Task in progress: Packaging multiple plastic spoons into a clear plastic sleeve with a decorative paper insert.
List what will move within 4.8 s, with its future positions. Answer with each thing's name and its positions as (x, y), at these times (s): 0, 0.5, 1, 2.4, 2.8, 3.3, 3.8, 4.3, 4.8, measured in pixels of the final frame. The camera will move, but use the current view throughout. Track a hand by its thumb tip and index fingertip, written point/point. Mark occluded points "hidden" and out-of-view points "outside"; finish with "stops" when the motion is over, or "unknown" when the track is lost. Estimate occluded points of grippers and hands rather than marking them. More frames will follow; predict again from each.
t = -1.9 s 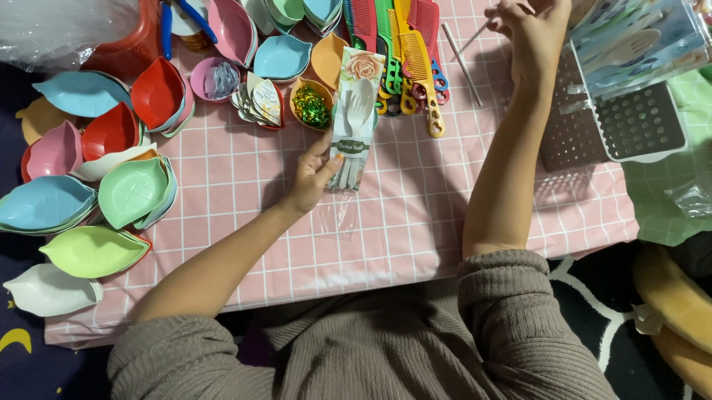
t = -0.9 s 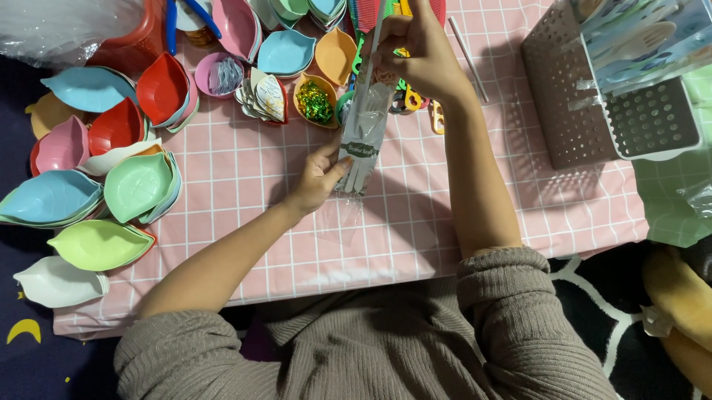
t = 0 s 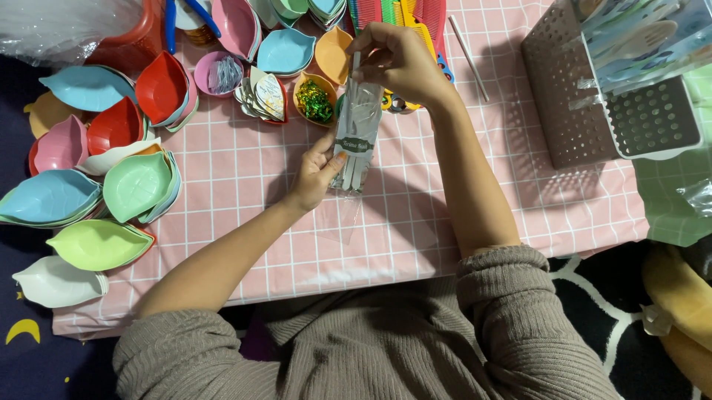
pale plastic chopstick: (469, 59) (467, 52) (465, 47) (385, 43) (377, 54) (368, 59) (358, 86) (349, 111) (349, 112)
right hand: (354, 78)/(351, 57) (373, 48)/(374, 34) (461, 52)/(470, 32) (391, 18)/outside (377, 58)/(363, 25) (363, 67)/(369, 38) (356, 72)/(350, 38) (351, 65)/(360, 45) (352, 63)/(352, 60)

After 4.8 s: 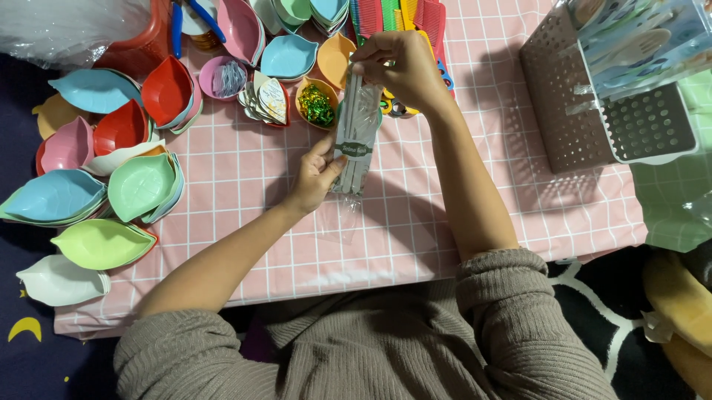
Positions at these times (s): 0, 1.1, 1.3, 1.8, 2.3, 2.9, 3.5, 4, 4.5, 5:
clear cutlery sleeve with floral paper insert: (358, 126) (355, 125) (356, 129) (344, 127) (336, 131) (323, 136) (331, 137) (333, 137) (337, 134) (332, 113)
left hand: (347, 158)/(345, 125) (357, 95)/(356, 84) (362, 91)/(356, 73) (345, 77)/(341, 44) (340, 80)/(331, 66) (325, 66)/(319, 74) (347, 79)/(341, 84) (325, 79)/(328, 80) (366, 100)/(353, 91) (317, 80)/(320, 74)
right hand: (354, 68)/(354, 65) (362, 65)/(340, 64) (378, 75)/(346, 68) (360, 69)/(360, 59) (355, 65)/(359, 72) (335, 93)/(341, 71) (359, 71)/(364, 21) (346, 84)/(352, 84) (361, 52)/(355, 58) (354, 63)/(377, 40)

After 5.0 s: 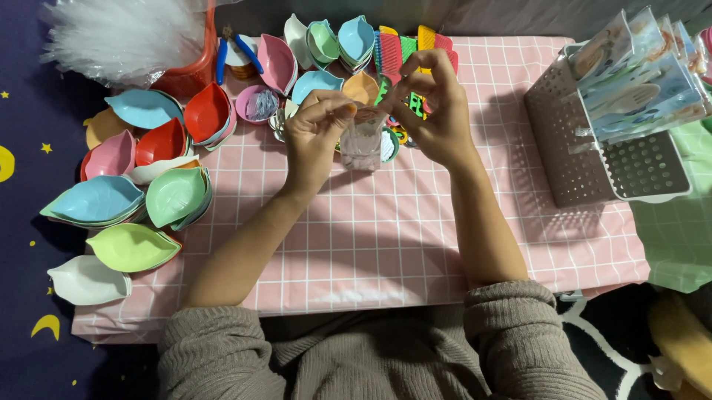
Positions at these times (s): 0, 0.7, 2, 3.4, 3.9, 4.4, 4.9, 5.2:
clear cutlery sleeve with floral paper insert: (363, 138) (353, 138) (358, 147) (359, 139) (361, 142) (361, 156) (358, 151) (365, 157)
left hand: (352, 109)/(354, 104) (337, 102)/(322, 81) (355, 122)/(353, 105) (352, 118)/(357, 98) (352, 114)/(353, 102) (350, 119)/(350, 102) (348, 117)/(347, 101) (354, 118)/(352, 107)
right hand: (386, 97)/(408, 79) (377, 105)/(373, 99) (380, 123)/(377, 103) (384, 106)/(395, 107) (374, 114)/(383, 117) (368, 117)/(372, 117) (368, 120)/(374, 120) (369, 127)/(381, 126)

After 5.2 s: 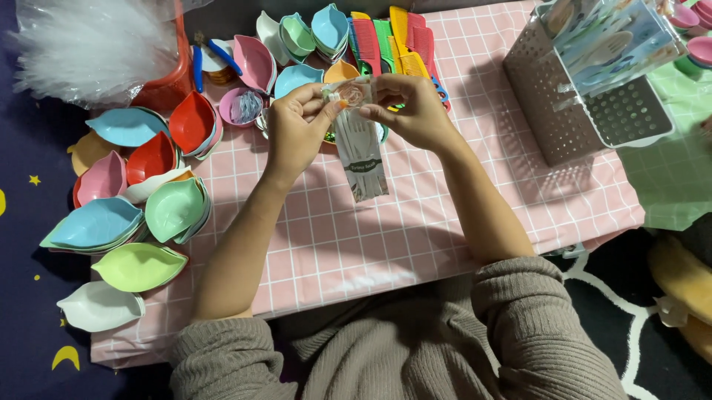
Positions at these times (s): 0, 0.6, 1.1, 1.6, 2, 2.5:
clear cutlery sleeve with floral paper insert: (359, 140) (387, 162) (525, 111) (651, 24) (605, 30) (592, 40)
left hand: (343, 103)/(339, 92) (370, 120)/(361, 110) (405, 176)/(401, 176) stops
right hand: (360, 110)/(370, 107) (385, 125)/(393, 120) (578, 79)/(579, 84) outside (644, 30)/(651, 40) (615, 44)/(615, 44)

